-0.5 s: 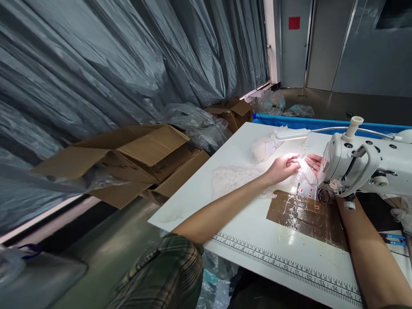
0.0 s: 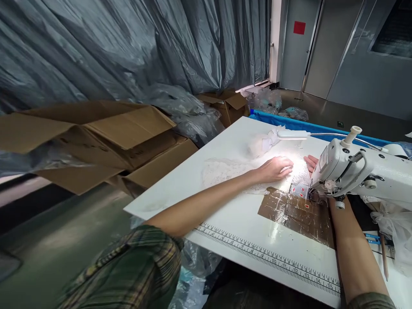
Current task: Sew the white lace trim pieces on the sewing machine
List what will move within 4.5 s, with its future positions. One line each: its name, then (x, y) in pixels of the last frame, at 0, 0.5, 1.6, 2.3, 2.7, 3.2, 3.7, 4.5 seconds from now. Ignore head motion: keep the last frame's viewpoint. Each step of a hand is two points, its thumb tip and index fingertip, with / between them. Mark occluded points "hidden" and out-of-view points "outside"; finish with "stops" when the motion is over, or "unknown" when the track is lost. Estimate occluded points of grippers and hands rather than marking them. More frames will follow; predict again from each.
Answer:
blue thread snips: (372, 239) hidden hidden (324, 208) (312, 204) (316, 204) (322, 208) (315, 222)
white lace trim piece: (299, 169) (289, 176) hidden hidden hidden hidden hidden hidden
white lace trim piece: hidden hidden (292, 204) (298, 207) (300, 207) (301, 215) (305, 223) (298, 242)
left hand: (290, 171)/(291, 170) (281, 174)/(290, 176) (301, 202)/(290, 206) (300, 209)/(298, 211) (299, 209)/(295, 214) (309, 259)/(309, 247) (301, 203)/(296, 199) (299, 222)/(305, 210)

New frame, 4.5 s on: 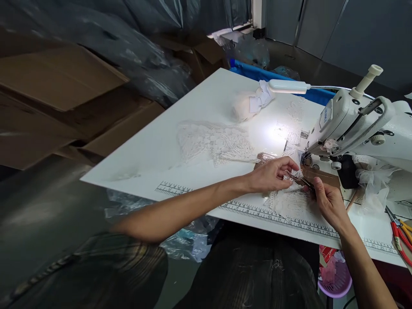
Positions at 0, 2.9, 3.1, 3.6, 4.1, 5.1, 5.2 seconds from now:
bundle of white lace and tulle pieces: (373, 185) (373, 185) (373, 185) (384, 205) (374, 228) (354, 219) (353, 222)
blue thread snips: (308, 184) (334, 186) stops
white lace trim piece: (290, 202) (256, 197) stops
left hand: (292, 184)/(298, 173) (284, 134)/(281, 138) (288, 142)/(285, 144) (325, 250)/(350, 249) (370, 251)/(359, 222) (351, 223)/(350, 227) (349, 223)/(346, 228)
right hand: (312, 177)/(308, 199) outside (378, 185)/(390, 179) (408, 222)/(387, 211) (347, 244)/(360, 241) (344, 233)/(337, 224) (345, 237)/(337, 227)

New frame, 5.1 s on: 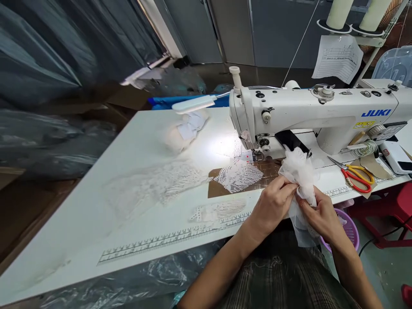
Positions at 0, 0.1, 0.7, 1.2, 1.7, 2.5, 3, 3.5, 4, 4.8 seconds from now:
bundle of white lace and tulle pieces: (301, 182) (302, 185) (335, 204) (335, 176) (302, 183) (302, 178) (290, 179) (288, 183) (286, 182) (274, 172)
white rubber band: hidden hidden (273, 170) (278, 182) (270, 178) stops
left hand: (295, 186)/(299, 189) (294, 187)/(298, 193) (290, 168)/(278, 180) (281, 176)/(289, 168) (313, 167)/(310, 169) (294, 169)/(296, 172) (291, 170)/(289, 172) (299, 182)/(299, 170) (297, 170)/(296, 161) (270, 151)/(288, 157)
right hand: (296, 197)/(293, 193) (299, 199)/(294, 195) (341, 222)/(339, 215) (337, 185)/(330, 178) (311, 186)/(297, 176) (318, 156)/(317, 157) (293, 170)/(293, 171) (292, 176)/(289, 179) (282, 179)/(284, 173) (286, 187)/(280, 168)

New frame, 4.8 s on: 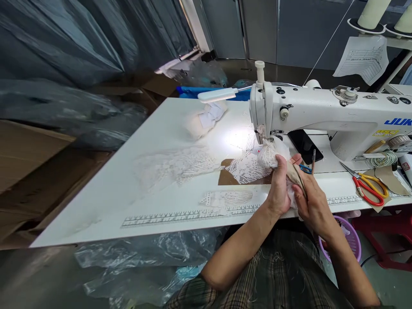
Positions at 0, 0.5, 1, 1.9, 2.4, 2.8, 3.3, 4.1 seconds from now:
bundle of white lace and tulle pieces: (285, 170) (300, 181) (291, 177) (299, 168) (294, 176) (290, 168) (295, 168) (294, 192)
left hand: (283, 148)/(299, 157) (316, 174)/(313, 175) (298, 155)/(298, 174) (306, 173)/(305, 167) (303, 175)/(299, 169) (302, 173)/(303, 169) (301, 167)/(307, 179) (291, 159)/(301, 168)
right hand: (294, 187)/(290, 167) (307, 187)/(299, 193) (302, 196)/(295, 181) (310, 179)/(300, 176) (315, 181)/(312, 169) (291, 190)/(293, 173) (289, 206)/(283, 190) (384, 163)/(383, 162)

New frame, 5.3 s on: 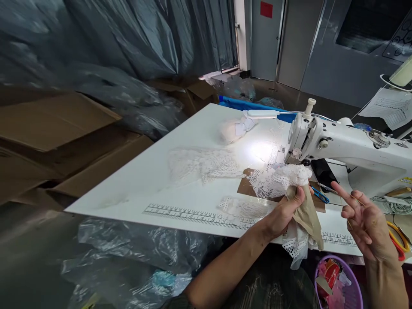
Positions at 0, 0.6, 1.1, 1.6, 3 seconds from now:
bundle of white lace and tulle pieces: (301, 209) (301, 204) (318, 227) (331, 206) hidden
left hand: (305, 185)/(314, 193) (322, 212)/(308, 220) (311, 239)/(294, 240) (293, 204)/(286, 219) (285, 243)/(299, 220)
right hand: (355, 201)/(345, 198) (289, 228)/(298, 224) (302, 249)/(297, 262) (308, 209)/(306, 213) unknown

